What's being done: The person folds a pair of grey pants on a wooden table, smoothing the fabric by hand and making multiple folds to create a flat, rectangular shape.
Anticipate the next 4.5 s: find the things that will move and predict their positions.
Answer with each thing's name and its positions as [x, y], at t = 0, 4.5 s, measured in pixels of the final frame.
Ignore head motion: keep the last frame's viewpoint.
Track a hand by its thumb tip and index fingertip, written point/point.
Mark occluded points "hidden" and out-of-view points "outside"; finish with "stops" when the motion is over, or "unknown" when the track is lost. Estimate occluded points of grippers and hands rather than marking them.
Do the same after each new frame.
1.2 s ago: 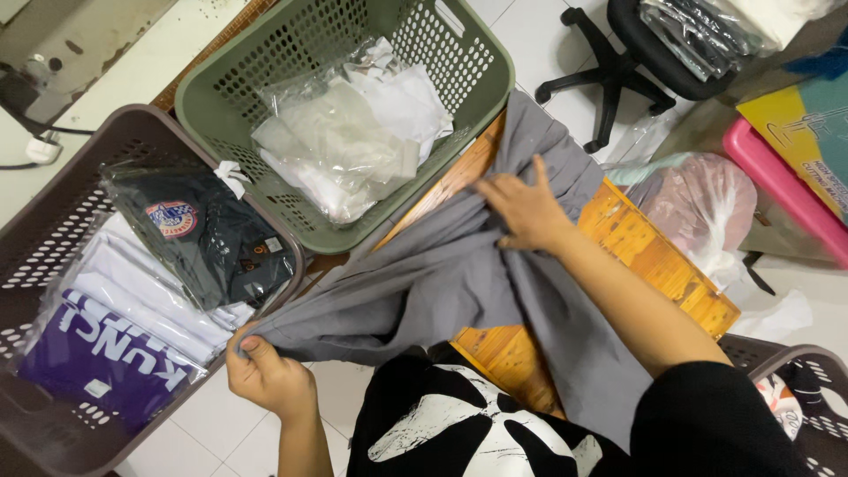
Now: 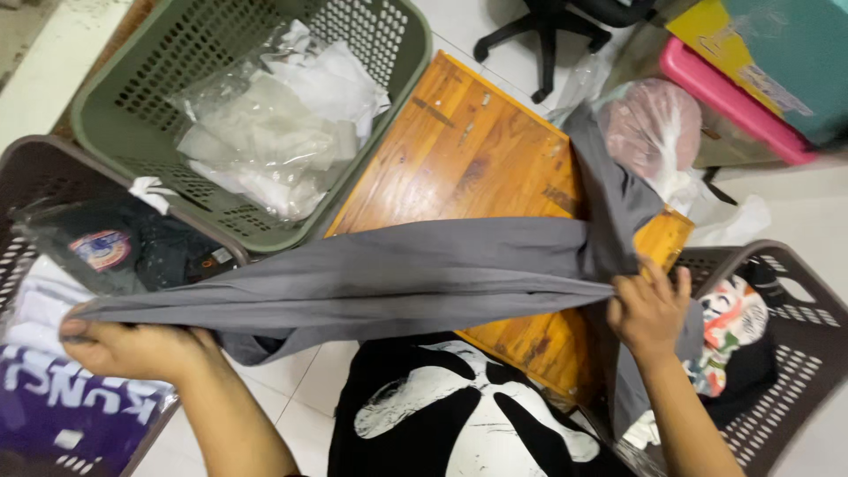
grey pants: [457, 272] [522, 181]
left hand: [57, 332]/[98, 318] [247, 48]/[260, 40]
right hand: [623, 293]/[615, 286] [721, 386]/[736, 394]

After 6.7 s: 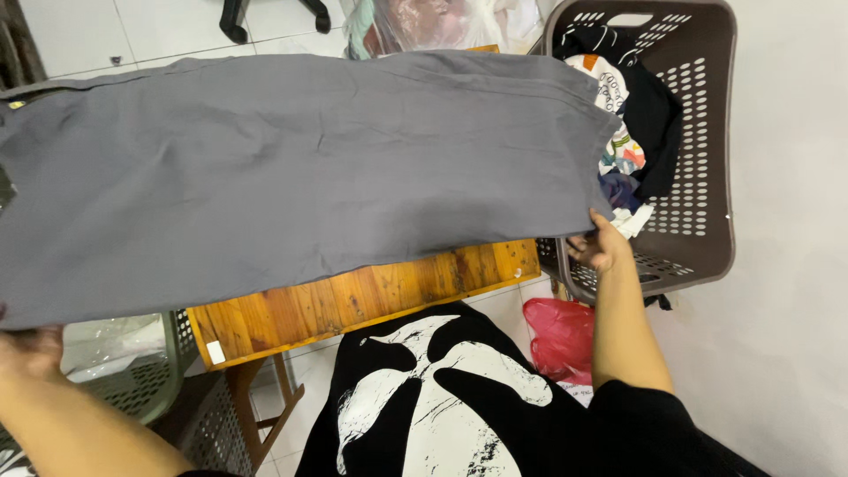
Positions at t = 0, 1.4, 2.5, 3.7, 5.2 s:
grey pants: [305, 179] [359, 196] [446, 189] [433, 180] [433, 183]
left hand: [5, 302]/[5, 276] [509, 271]/[514, 233] [628, 179]/[620, 172] [633, 215]/[663, 170] [648, 222]/[663, 208]
right hand: [590, 210]/[583, 213] [596, 213]/[631, 202] [679, 206]/[696, 188] [679, 77]/[707, 68] [675, 203]/[708, 187]

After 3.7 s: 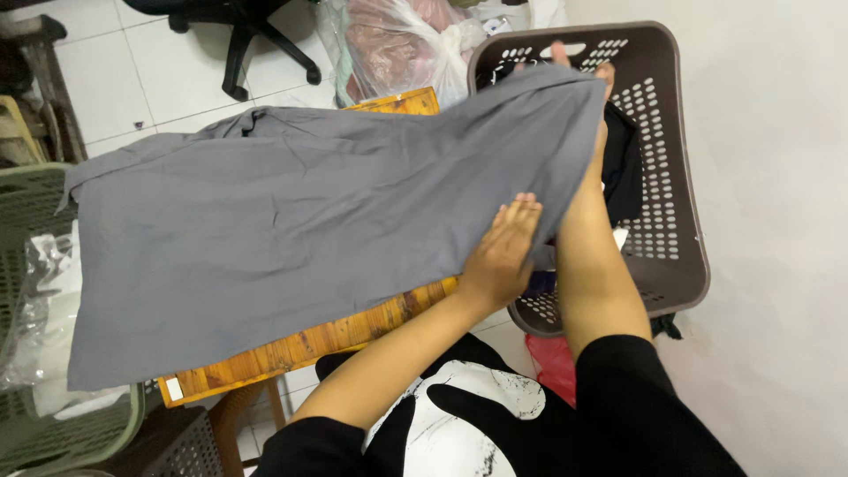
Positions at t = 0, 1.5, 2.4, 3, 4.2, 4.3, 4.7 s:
grey pants: [325, 225] [336, 227] [318, 238] [322, 224] [295, 207] stops
left hand: [525, 252]/[538, 206] [560, 256]/[572, 242] [306, 166]/[305, 146] [300, 121]/[291, 115] [236, 128]/[229, 125] [235, 123]/[231, 124] [302, 144]/[293, 119]
right hand: [569, 111]/[594, 101] [589, 236]/[628, 216] [566, 280]/[573, 258] [563, 286]/[557, 259] [390, 128]/[379, 123] [371, 129]/[365, 131] [367, 127]/[363, 129]

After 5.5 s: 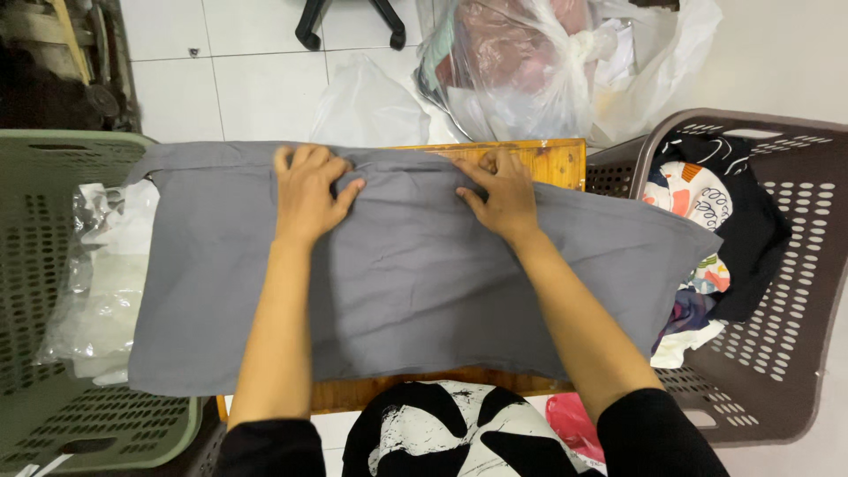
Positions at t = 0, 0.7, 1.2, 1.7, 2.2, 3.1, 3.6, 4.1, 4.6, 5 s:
grey pants: [404, 272] [392, 279] [384, 276] [387, 278] [383, 273] [367, 287] [367, 316] [376, 322] [369, 343] [385, 334]
left hand: [363, 187]/[349, 177] [347, 205]/[340, 212] [334, 150]/[346, 136] [358, 168]/[346, 149] [279, 154]/[265, 120] [125, 226]/[127, 206] [113, 286]/[116, 280] [123, 303]/[142, 265] [143, 288]/[119, 262] [271, 306]/[255, 275]
right hand: [459, 191]/[459, 166] [378, 231]/[377, 228] [402, 186]/[397, 188] [387, 173]/[404, 150] [413, 166]/[444, 140] [502, 210]/[548, 206] [546, 257]/[538, 255] [546, 311]/[531, 290] [493, 294]/[494, 282] [448, 286]/[469, 272]

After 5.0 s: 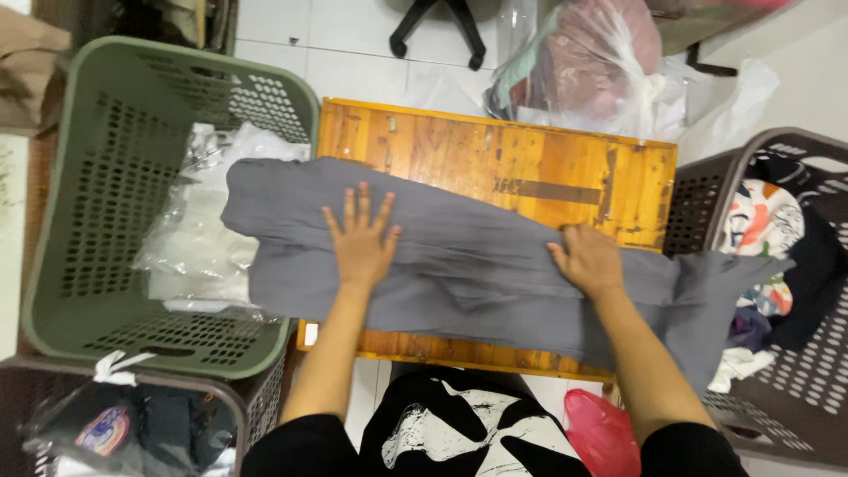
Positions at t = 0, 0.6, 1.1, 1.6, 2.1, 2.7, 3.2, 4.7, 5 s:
grey pants: [490, 276] [507, 268] [506, 265] [488, 277] [467, 279] [459, 275] [448, 255] [466, 262] [465, 263]
left hand: [397, 227]/[392, 195] [350, 241]/[332, 217] [267, 226]/[263, 223] [258, 258]/[247, 253] [251, 263]/[254, 257] [253, 274]/[251, 280] [222, 284]/[231, 287] [215, 289]/[205, 299] [217, 286]/[214, 286]
right hand: [549, 245]/[569, 237] [623, 249]/[647, 215] [360, 292]/[353, 268] [308, 304]/[288, 268] [352, 267]/[349, 261] [275, 320]/[239, 284] [429, 144]/[441, 113] [658, 370]/[636, 340] [650, 369]/[618, 337]

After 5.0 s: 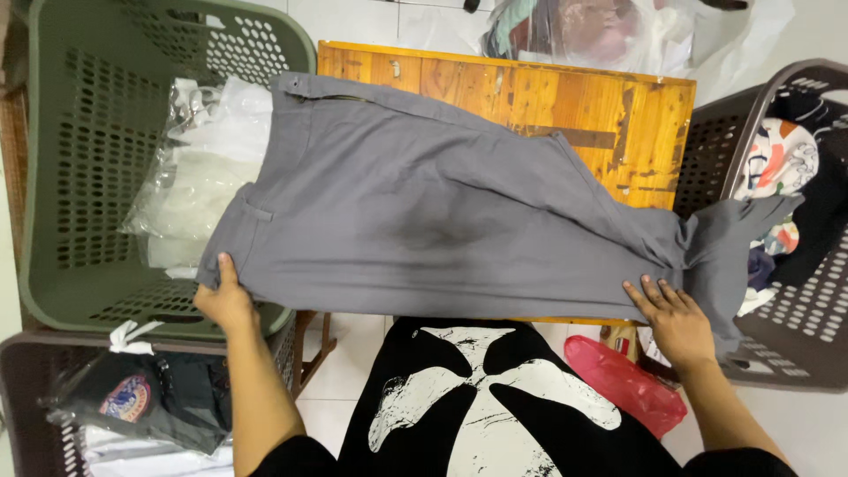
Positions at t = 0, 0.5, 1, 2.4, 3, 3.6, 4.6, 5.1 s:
grey pants: [477, 219] [466, 223] [446, 218] [487, 254] [528, 253] [564, 257] [574, 270] [564, 270]
left hand: [224, 254]/[220, 255] [250, 259]/[223, 258] [230, 255]/[216, 252] [204, 254]/[148, 281] [452, 236]/[445, 199] [456, 234]/[446, 198] [555, 298]/[547, 284] [553, 281]/[533, 238]
right hand: [660, 313]/[629, 285] [485, 158]/[492, 122] [400, 111]/[390, 96] [462, 298]/[457, 262] [614, 273]/[626, 226] [837, 251]/[830, 256] [810, 292]/[822, 269] [645, 264]/[650, 235]

